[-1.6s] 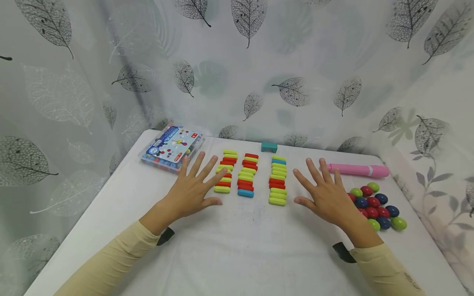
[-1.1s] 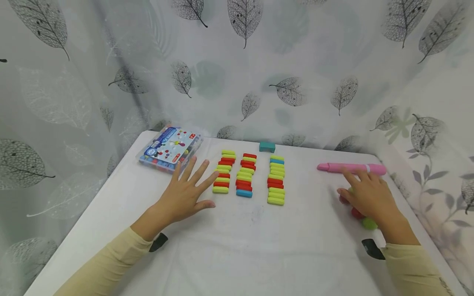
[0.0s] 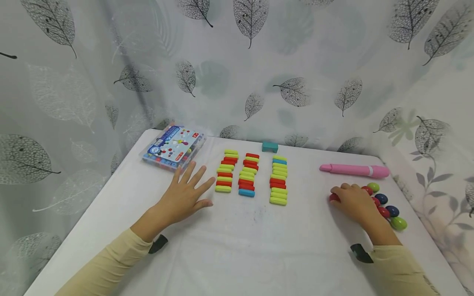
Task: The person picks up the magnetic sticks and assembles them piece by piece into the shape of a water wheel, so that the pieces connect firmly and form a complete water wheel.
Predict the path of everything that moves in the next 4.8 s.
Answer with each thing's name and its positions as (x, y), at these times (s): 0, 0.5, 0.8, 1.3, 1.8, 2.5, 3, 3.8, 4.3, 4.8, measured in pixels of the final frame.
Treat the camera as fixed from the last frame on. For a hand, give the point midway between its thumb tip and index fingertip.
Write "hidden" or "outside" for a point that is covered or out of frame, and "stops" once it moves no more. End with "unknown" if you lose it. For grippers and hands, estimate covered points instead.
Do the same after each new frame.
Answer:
red magnetic ball: (334, 197) (307, 197) (293, 200) (266, 214) (253, 220) stops
yellow magnetic stick: (223, 189) (223, 189) (223, 189) (223, 189) (225, 191) (243, 217) stops
yellow magnetic stick: (278, 201) (278, 201) (278, 201) (278, 201) (278, 201) (278, 201) (278, 201) (273, 201) (272, 207) (264, 221)
right hand: (334, 199) (307, 201) (294, 204) (267, 218) (253, 225) (254, 224) (274, 203) (284, 206) (281, 210) (271, 224)

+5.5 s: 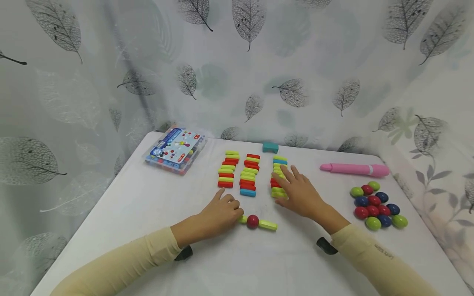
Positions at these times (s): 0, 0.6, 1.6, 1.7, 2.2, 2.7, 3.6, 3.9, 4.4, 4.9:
yellow magnetic stick: (267, 225) (267, 224) (265, 235) (267, 234) (265, 234) (264, 235) (264, 236) (263, 239) stops
yellow magnetic stick: (278, 196) (273, 194) hidden hidden (266, 218) (266, 220) (266, 222) (265, 226) stops
yellow magnetic stick: (278, 191) (278, 191) (278, 191) (278, 191) (275, 190) (273, 190) (272, 192) (269, 196) (263, 205) (257, 215)
right hand: (276, 189) (274, 196) (266, 219) (265, 221) (270, 202) (276, 191) (274, 195) (265, 217) (260, 222) (268, 196)

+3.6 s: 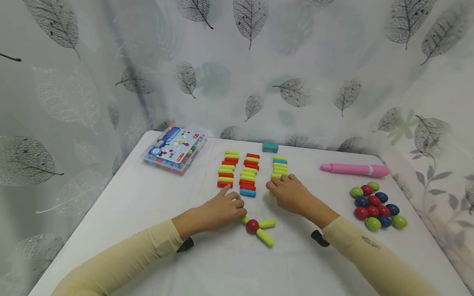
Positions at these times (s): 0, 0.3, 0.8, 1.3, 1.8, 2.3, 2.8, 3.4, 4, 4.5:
yellow magnetic stick: (244, 220) (245, 219) (244, 220) (243, 223) (241, 234) (238, 236) (250, 249) (250, 249) (255, 248) (257, 246)
yellow magnetic stick: (265, 238) (264, 240) (260, 243) (263, 241) (269, 230) (269, 228) (263, 220) (260, 218) (257, 215) (256, 214)
yellow magnetic stick: (267, 224) (266, 227) (265, 230) (266, 227) (261, 220) (260, 219) (249, 219) stops
yellow magnetic stick: (273, 192) (270, 197) (264, 206) (258, 216) (248, 215) (248, 221) (245, 229) stops
red magnetic stick: (278, 186) (278, 186) (278, 186) (278, 186) (278, 186) (278, 186) (275, 186) (276, 205) (266, 230) (266, 229)
left hand: (241, 220) (242, 218) (242, 217) (239, 222) (241, 237) (247, 221) (243, 229) (241, 231) stops
right hand: (274, 195) (266, 217) (261, 223) (269, 196) (280, 185) (281, 186) (280, 187) (282, 209) (273, 232) (273, 229)

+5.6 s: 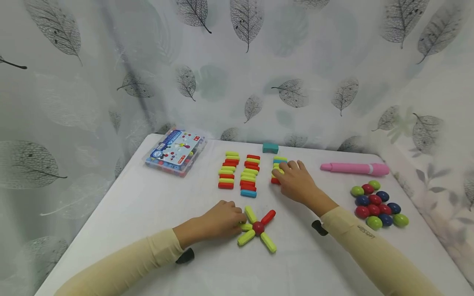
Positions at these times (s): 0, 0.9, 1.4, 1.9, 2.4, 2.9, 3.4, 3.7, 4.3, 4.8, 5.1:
red magnetic ball: (258, 228) (258, 229) (258, 229) (259, 229) (258, 230) (258, 229) (257, 232) (257, 233) (257, 235) stops
yellow magnetic stick: (251, 215) (249, 217) (248, 218) (248, 218) (248, 218) (247, 219) (248, 220) (248, 220) (249, 224) (245, 230) (244, 232)
yellow magnetic stick: (247, 227) (247, 230) (247, 231) (248, 231) (247, 231) (246, 231) (246, 233) (245, 233) (241, 236) (241, 244) (242, 247)
yellow magnetic stick: (246, 238) (248, 242) (250, 242) (250, 242) (248, 243) (248, 242) (246, 244) (245, 245) (245, 248) (250, 252) (253, 254)
red magnetic stick: (268, 217) (266, 217) (265, 215) (265, 217) (265, 217) (264, 217) (266, 220) (266, 221) (265, 223) (258, 222) (258, 223)
red magnetic stick: (276, 181) (276, 183) (274, 225) (274, 229) (274, 229) (274, 228) (274, 233) (274, 235) (272, 236) (270, 231) (269, 231)
green magnetic ball: (357, 192) (357, 192) (357, 192) (357, 192) (351, 190) (347, 189) (308, 190) (279, 209) (272, 212) (261, 209) (259, 209)
right hand: (281, 181) (280, 186) (278, 228) (283, 217) (349, 182) (350, 187) (305, 195) (276, 216) (271, 220) (348, 173) (360, 182)

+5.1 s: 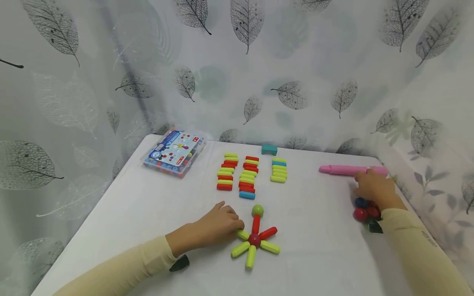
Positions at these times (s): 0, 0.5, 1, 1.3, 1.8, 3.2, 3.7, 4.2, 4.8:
red magnetic ball: (255, 239) (254, 240) (255, 240) (255, 241) (256, 242) (255, 241) (256, 241) (258, 246) (262, 254)
yellow magnetic stick: (243, 234) (243, 235) (243, 236) (243, 238) (243, 238) (240, 237) (240, 238) (242, 249) (251, 268)
yellow magnetic stick: (241, 249) (240, 249) (242, 251) (243, 252) (244, 253) (244, 254) (244, 254) (251, 264) (267, 276)
yellow magnetic stick: (251, 257) (251, 257) (253, 257) (255, 258) (256, 258) (256, 259) (256, 259) (264, 264) (278, 266)
red magnetic stick: (256, 224) (255, 225) (255, 225) (254, 225) (254, 226) (253, 226) (254, 226) (251, 232) (248, 244)
green magnetic ball: (258, 211) (257, 211) (256, 211) (254, 211) (253, 211) (254, 212) (254, 213) (247, 218) (237, 236)
red magnetic ball: hidden hidden (319, 187) (286, 209) (278, 222) (278, 222) (279, 223) (272, 219) (258, 222)
green magnetic ball: (373, 187) (373, 187) (373, 187) (373, 187) (373, 187) hidden (332, 183) (300, 217) (281, 228)
left hand: (241, 236) (241, 236) (241, 237) (241, 239) (241, 240) (252, 218) (256, 217) (248, 221) (240, 238)
right hand: (359, 185) (352, 185) (315, 189) (286, 208) (292, 199) (365, 184) (331, 186) (297, 221) (278, 234)

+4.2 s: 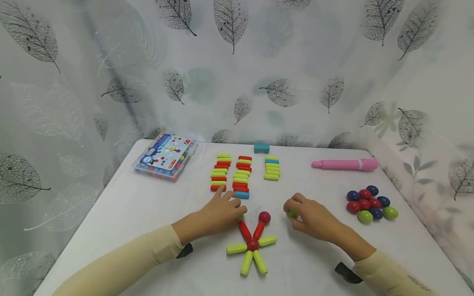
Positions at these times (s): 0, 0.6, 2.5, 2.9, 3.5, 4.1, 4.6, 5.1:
red magnetic ball: (253, 245) (257, 252) (259, 254) (259, 253) stops
yellow magnetic stick: (267, 241) (267, 238) (263, 237) (259, 235) (249, 235) stops
yellow magnetic stick: (237, 248) (247, 267) (253, 273) (258, 274) (267, 267) stops
yellow magnetic stick: (247, 263) (263, 274) (269, 272) (272, 269) (274, 254) stops
yellow magnetic stick: (260, 262) (274, 263) (276, 259) (276, 255) (271, 240) stops
red magnetic stick: (245, 231) (242, 244) (242, 251) (242, 256) (246, 263) stops
red magnetic stick: (258, 230) (254, 235) (250, 238) (247, 241) (241, 245) stops
green magnetic ball: (241, 218) (231, 236) (226, 247) (225, 257) (232, 276) stops
red magnetic ball: (264, 217) (251, 220) (244, 224) (238, 228) (227, 241) stops
green magnetic ball: (292, 213) (274, 226) (267, 222) (259, 220) (240, 222) stops
dark blue magnetic ball: (372, 190) (372, 190) hidden hidden (309, 192) hidden hidden hidden
left hand: (242, 221) (235, 238) (246, 229) (240, 232) (232, 244) stops
right hand: (290, 218) (272, 231) unknown

